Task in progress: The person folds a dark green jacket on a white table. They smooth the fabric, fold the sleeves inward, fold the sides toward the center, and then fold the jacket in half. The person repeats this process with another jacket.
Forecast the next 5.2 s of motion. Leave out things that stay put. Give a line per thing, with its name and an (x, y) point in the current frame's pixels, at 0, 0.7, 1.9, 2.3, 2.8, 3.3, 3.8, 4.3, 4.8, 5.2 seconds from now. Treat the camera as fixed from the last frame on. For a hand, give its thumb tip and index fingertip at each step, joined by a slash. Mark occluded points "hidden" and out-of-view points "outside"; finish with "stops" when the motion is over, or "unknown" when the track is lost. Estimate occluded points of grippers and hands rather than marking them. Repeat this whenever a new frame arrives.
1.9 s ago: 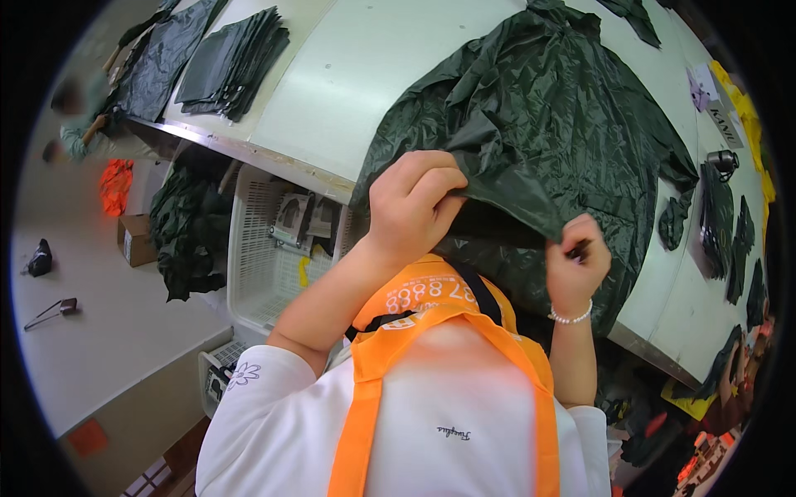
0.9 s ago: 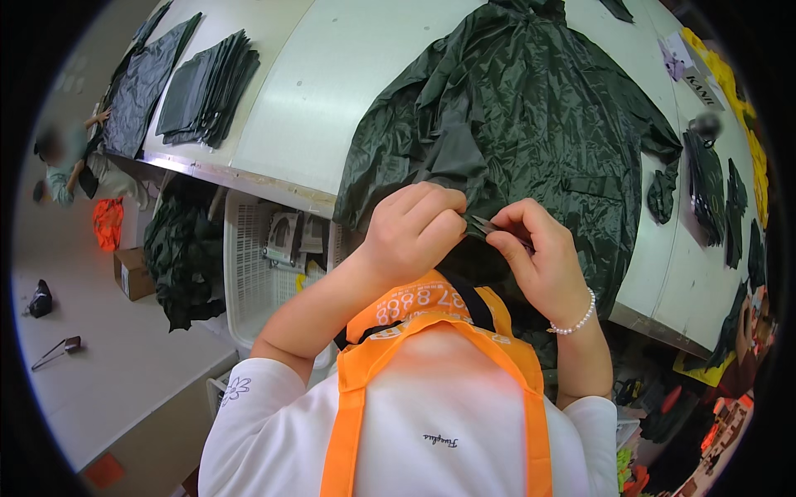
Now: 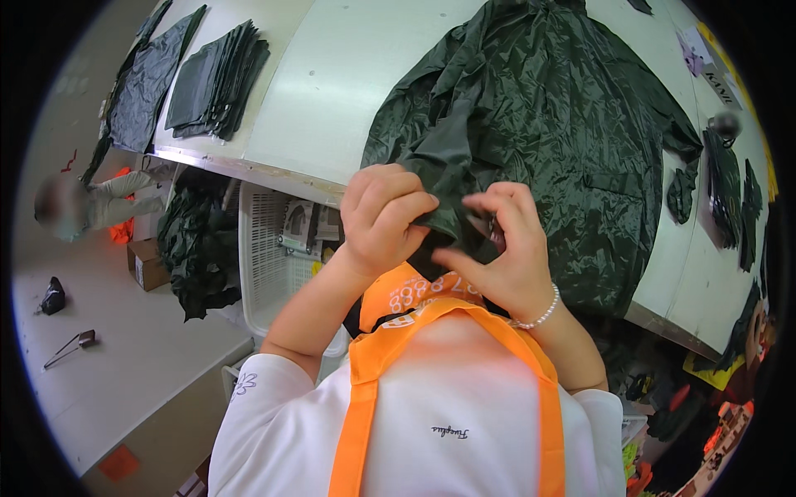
dark green jacket: (535, 124) (516, 112) (519, 109) (517, 114) (530, 116) (545, 136) (561, 134) (567, 130) (549, 127) (546, 132)
small thread snips: (494, 229) (506, 179) (502, 185) (500, 194) (511, 181) (564, 269) (598, 260) (628, 251) (621, 216) (602, 181)
left hand: (425, 211)/(434, 195) (410, 209)/(414, 183) (439, 220)/(451, 202) (438, 216)/(448, 197) (269, 156)/(267, 135) (496, 227)/(503, 187) (555, 186)/(550, 155) (589, 201)/(602, 197) (579, 221)/(585, 199) (557, 174)/(550, 157)
right hand: (457, 250)/(475, 200) (469, 186)/(474, 158) (474, 174)/(479, 164) (490, 199)/(498, 181) (489, 198)/(509, 171) (564, 276)/(582, 259) (583, 278)/(582, 265) (625, 246)/(615, 238) (613, 212)/(618, 209) (597, 187)/(607, 174)

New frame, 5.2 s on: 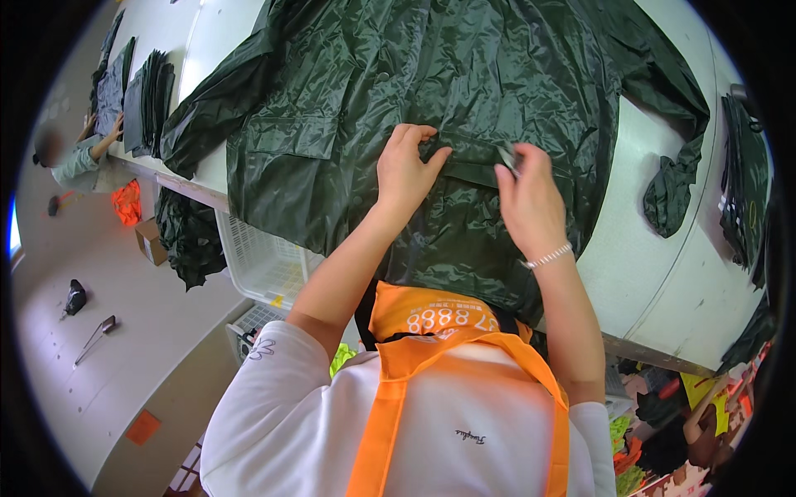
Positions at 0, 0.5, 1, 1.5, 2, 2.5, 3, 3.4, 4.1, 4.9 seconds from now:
dark green jacket: (423, 99) (418, 103) (433, 105) (451, 107) (447, 90) (478, 186) (467, 189) (459, 186) (463, 187) (463, 180)
small thread snips: (510, 162) (452, 137) (561, 206) (662, 228) (645, 180) (635, 243) (604, 334) (598, 324) (586, 332) (589, 343)
left hand: (445, 154)/(429, 133) (447, 157)/(431, 136) (446, 154)/(441, 132) (521, 208)/(540, 199) (556, 211)/(568, 182) (631, 251)/(636, 165) (546, 310)/(577, 279) (544, 311)/(539, 304) (552, 326)/(563, 306) (555, 319)/(556, 301)
right hand: (501, 171)/(521, 151) (457, 145)/(461, 136) (552, 205)/(564, 197) (650, 217)/(672, 220) (640, 175)/(649, 172) (645, 343)/(660, 333) (588, 321)/(598, 319) (579, 315)/(579, 314) (574, 318)/(577, 317) (572, 344)/(587, 332)

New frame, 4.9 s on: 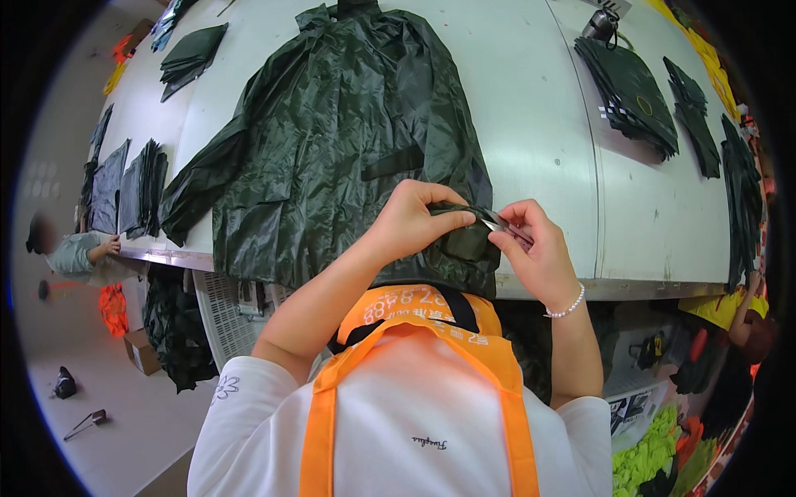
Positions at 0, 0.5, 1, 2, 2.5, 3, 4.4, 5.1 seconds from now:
small thread snips: (510, 229) (498, 220) (515, 224) (570, 221) (562, 243) (567, 256) hidden hidden
left hand: (467, 222)/(463, 212) (470, 223)/(467, 213) (469, 203)/(466, 193) (466, 200)/(451, 188) (436, 178)/(422, 178) (479, 221)/(473, 192) (364, 257)/(351, 216) (329, 117)/(308, 92)
right hand: (494, 235)/(504, 222) (485, 226)/(496, 213) (486, 239)/(495, 203) (546, 196)/(561, 213) (545, 220)/(559, 237) (540, 238)/(559, 254) (494, 254)/(492, 245) (462, 125)/(458, 101)

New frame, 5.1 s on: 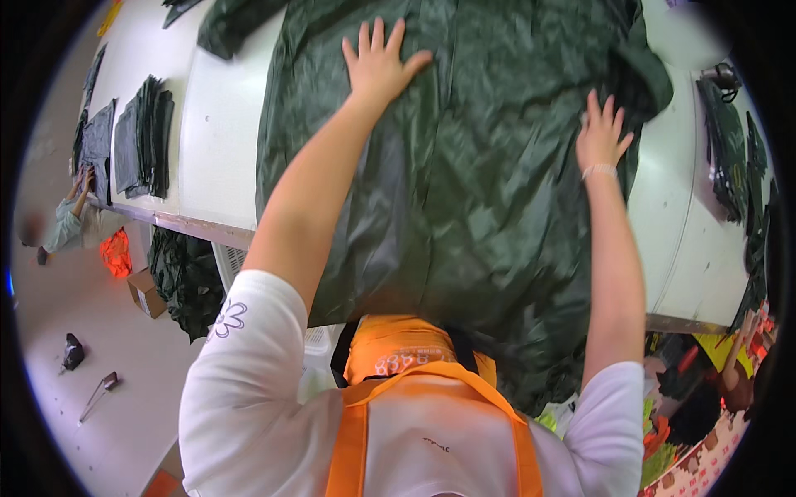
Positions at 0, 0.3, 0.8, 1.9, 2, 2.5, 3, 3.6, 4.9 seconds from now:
dark green jacket: (448, 112) (443, 101) (441, 108) (446, 110) (449, 110) (454, 111) (458, 118) (452, 121) (415, 172)
small thread snips: hidden hidden (435, 294) (515, 311) (518, 313) (550, 302) (540, 299) (540, 296) (422, 334)
left hand: (424, 64)/(396, 25) (441, 165)/(434, 111) (432, 205)/(433, 166) (480, 268)/(480, 258) (485, 267)/(486, 257) (503, 240)/(500, 233) (515, 236)/(514, 227) (460, 242)/(459, 214) (401, 296)/(395, 301)
right hand: (586, 123)/(589, 95) (535, 194)/(538, 163) (441, 289)/(442, 278) (500, 272)/(501, 262) (505, 273)/(505, 266) (543, 259)/(554, 253) (530, 260)/(544, 251) (517, 250)/(526, 252) (429, 301)/(430, 288)

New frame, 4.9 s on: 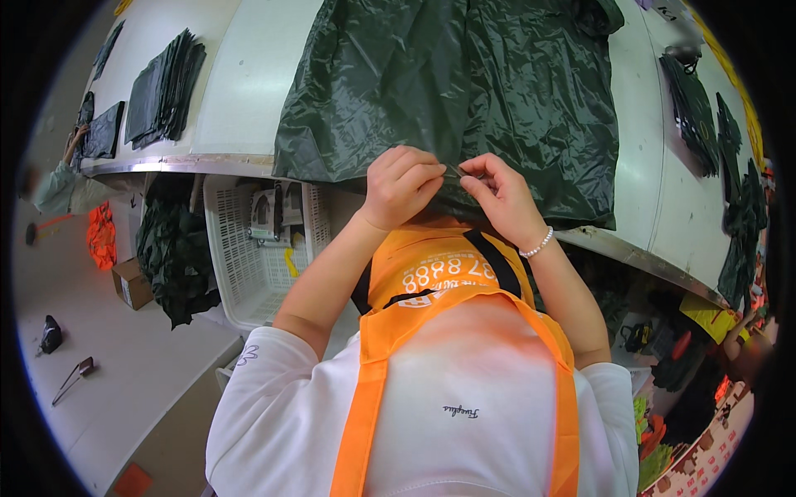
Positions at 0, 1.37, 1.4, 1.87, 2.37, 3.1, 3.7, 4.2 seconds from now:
dark green jacket: (460, 62) (492, 71) (504, 72) (586, 134) (431, 365) (559, 193) (387, 44) (399, 48)
small thread snips: (473, 176) (683, 191) stops
left hand: (438, 175)/(437, 171) (436, 185)/(432, 168) (448, 159)/(440, 142) (611, 113)/(617, 105) unknown
right hand: (464, 183)/(464, 172) (624, 103)/(615, 102) (612, 100)/(603, 98) (563, 149)/(549, 137) (603, 185)/(594, 175) unknown

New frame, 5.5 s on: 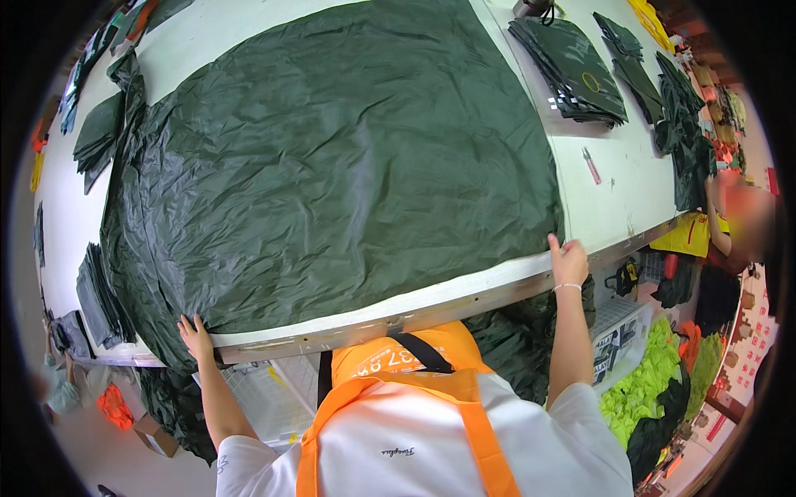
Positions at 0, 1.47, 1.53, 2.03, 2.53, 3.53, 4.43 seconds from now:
dark green jacket: (336, 174) (267, 223) (269, 223) (261, 250) (216, 219) (225, 213) (234, 212)
left hand: (195, 316)/(181, 315) (188, 366)/(185, 375) (192, 363)/(196, 371) (186, 374)/(197, 370) (89, 305)/(103, 298) (151, 300)/(145, 296) (151, 294)/(147, 301)
right hand: (554, 235)/(565, 248) (505, 231)/(510, 209) (474, 255)/(474, 229) (498, 313)/(494, 288) (555, 150)/(548, 144) (270, 269)/(279, 263) (304, 268)/(306, 267)

